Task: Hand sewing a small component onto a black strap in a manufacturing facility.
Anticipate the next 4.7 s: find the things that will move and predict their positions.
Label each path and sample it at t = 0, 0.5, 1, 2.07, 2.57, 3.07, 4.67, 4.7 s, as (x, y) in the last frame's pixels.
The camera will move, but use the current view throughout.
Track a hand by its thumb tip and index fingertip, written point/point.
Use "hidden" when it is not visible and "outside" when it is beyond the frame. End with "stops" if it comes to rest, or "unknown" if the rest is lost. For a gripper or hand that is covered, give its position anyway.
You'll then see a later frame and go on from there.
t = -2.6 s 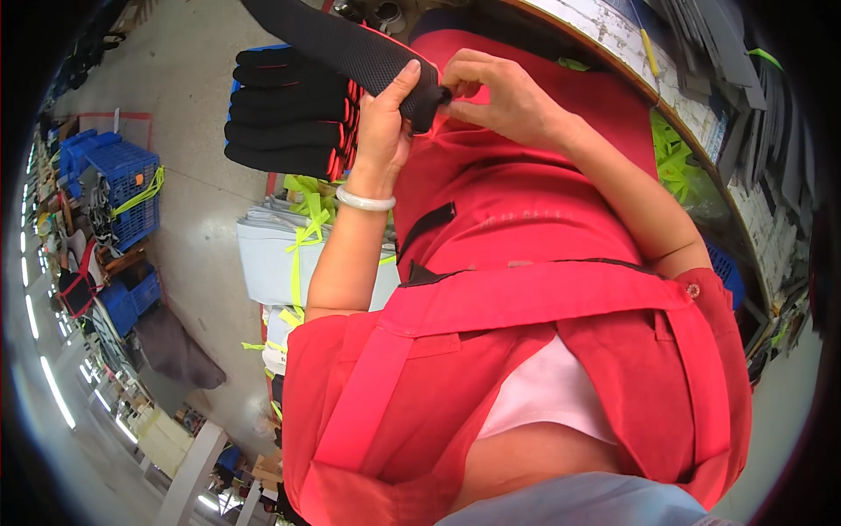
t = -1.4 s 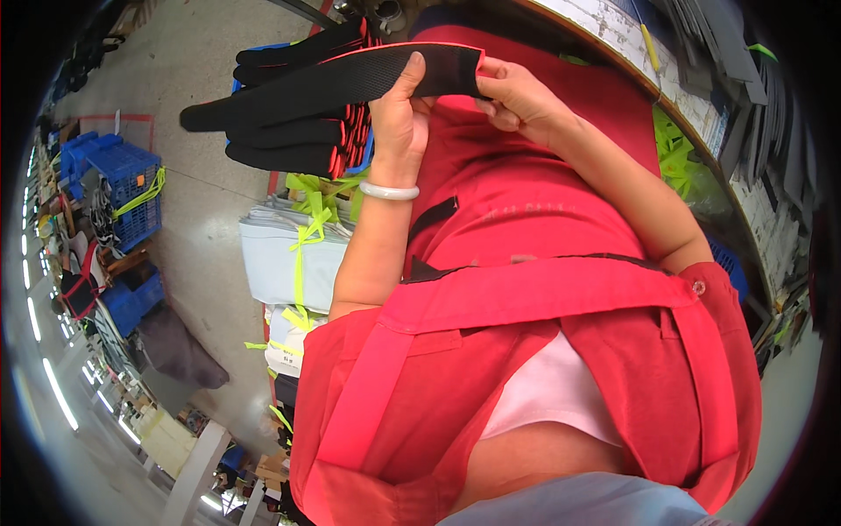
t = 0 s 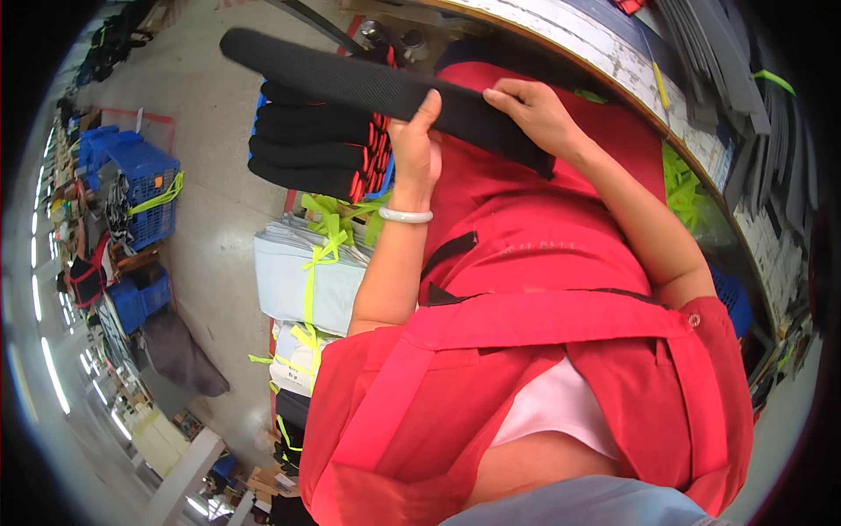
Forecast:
black padded strap with red backing: (388, 92) (355, 104) (414, 99) (412, 121) (435, 120) (440, 107) (369, 83) (369, 82)
left hand: (443, 94)/(433, 84) (459, 116)/(445, 99) (454, 101)/(445, 89) (330, 82)/(343, 77) (314, 91)/(297, 85) (468, 142)/(463, 131) (474, 115)/(462, 106) (472, 115)/(460, 106)
right hand: (485, 97)/(491, 103) (482, 113)/(494, 110) (477, 93)/(485, 96) (516, 151)/(536, 148) (565, 140)/(570, 122) outside (468, 139)/(476, 143) (468, 141)/(475, 145)

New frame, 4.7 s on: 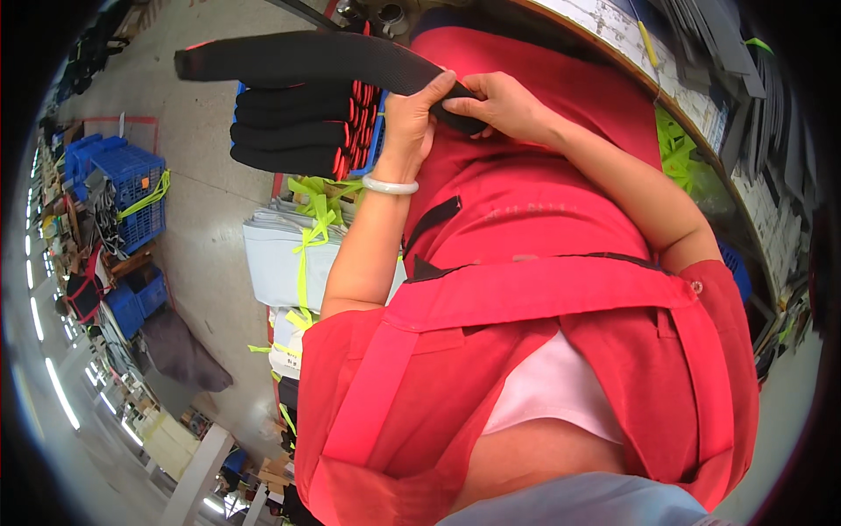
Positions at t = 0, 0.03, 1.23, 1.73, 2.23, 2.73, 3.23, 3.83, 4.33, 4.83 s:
black padded strap with red backing: (339, 55) (339, 54) (425, 199) (438, 154) (438, 153) (432, 165) (427, 181) (424, 199) (426, 213) (426, 212)
yellow-handled needle awl: (648, 43) (648, 43) (648, 43) (624, 52) (590, 65) (543, 88) (545, 94) (548, 120) (546, 125) (543, 130)
left hand: (450, 78)/(437, 71) (449, 79)/(435, 71) (500, 105)/(497, 108) (505, 72)/(509, 81) (491, 68)/(497, 72) (486, 82)/(491, 76) (483, 91)/(490, 83) (509, 145)/(513, 132) (509, 152)/(514, 142) (498, 146)/(504, 133)
right hand: (445, 103)/(456, 108) (445, 105)/(454, 110) (482, 59)/(479, 78) (623, 5)/(631, 2) (560, 38)/(554, 34) (525, 90)/(521, 89) (533, 92)/(525, 106) (540, 120)/(535, 121) (536, 91)/(531, 113) (531, 134)/(528, 137)

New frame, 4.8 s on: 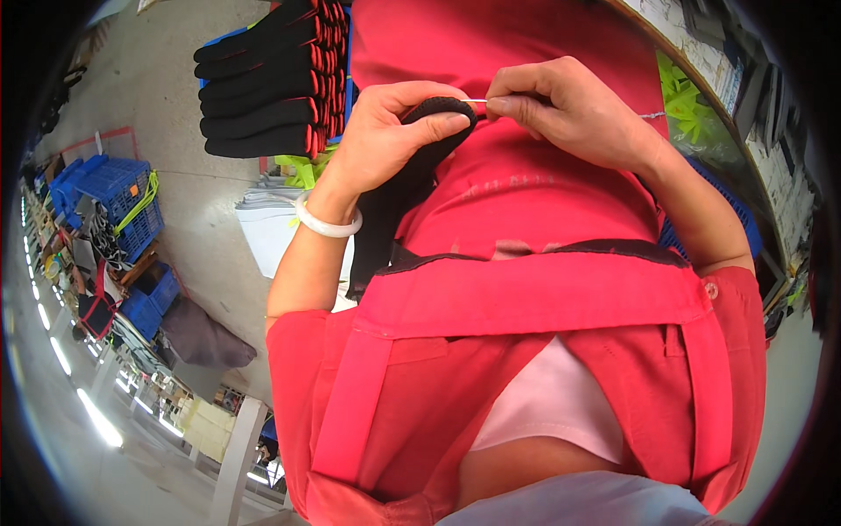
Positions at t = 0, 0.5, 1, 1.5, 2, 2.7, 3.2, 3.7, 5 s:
black padded strap with red backing: (388, 210) (384, 190) (378, 168) (402, 41) outside (283, 23) (267, 29) (262, 43) (332, 57)
yellow-handled needle awl: (515, 101) (582, 19) outside stops
left hand: (462, 123)/(470, 104) (450, 86)/(461, 54) (435, 47)/(440, 20) (414, 109)/(418, 100) (370, 42)/(378, 37) (373, 53)/(381, 42) (371, 40)/(381, 27) (343, 11)/outside (224, 90)/(215, 95)
right hand: (501, 107)/(499, 107) outside (445, 7)/(450, 49) unknown

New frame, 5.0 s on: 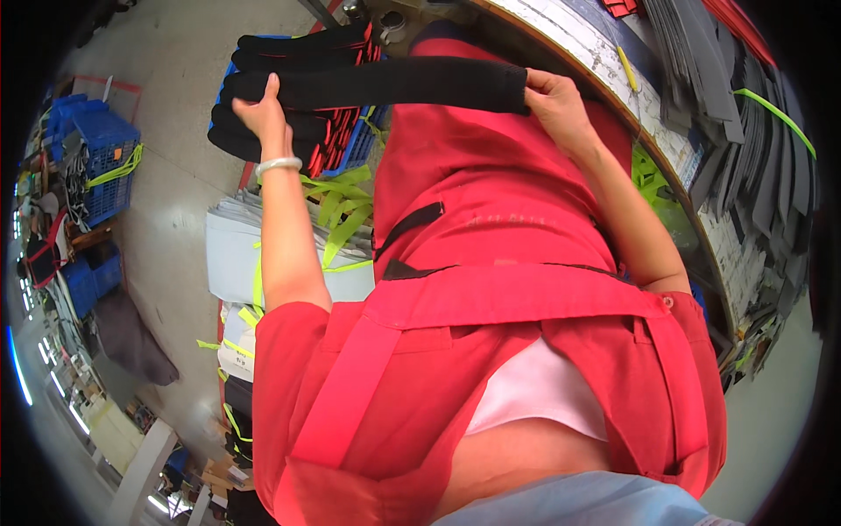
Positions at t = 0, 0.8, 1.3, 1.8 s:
black padded strap with red backing: (381, 83) (407, 212) (397, 187) (397, 184)
left hand: (270, 74)/(258, 76) (464, 155)/(462, 154) (456, 103)/(456, 103) (453, 75)/(455, 77)
right hand: (509, 85)/(498, 84) (505, 113)/(491, 113) (467, 74)/(475, 89) (466, 67)/(463, 77)

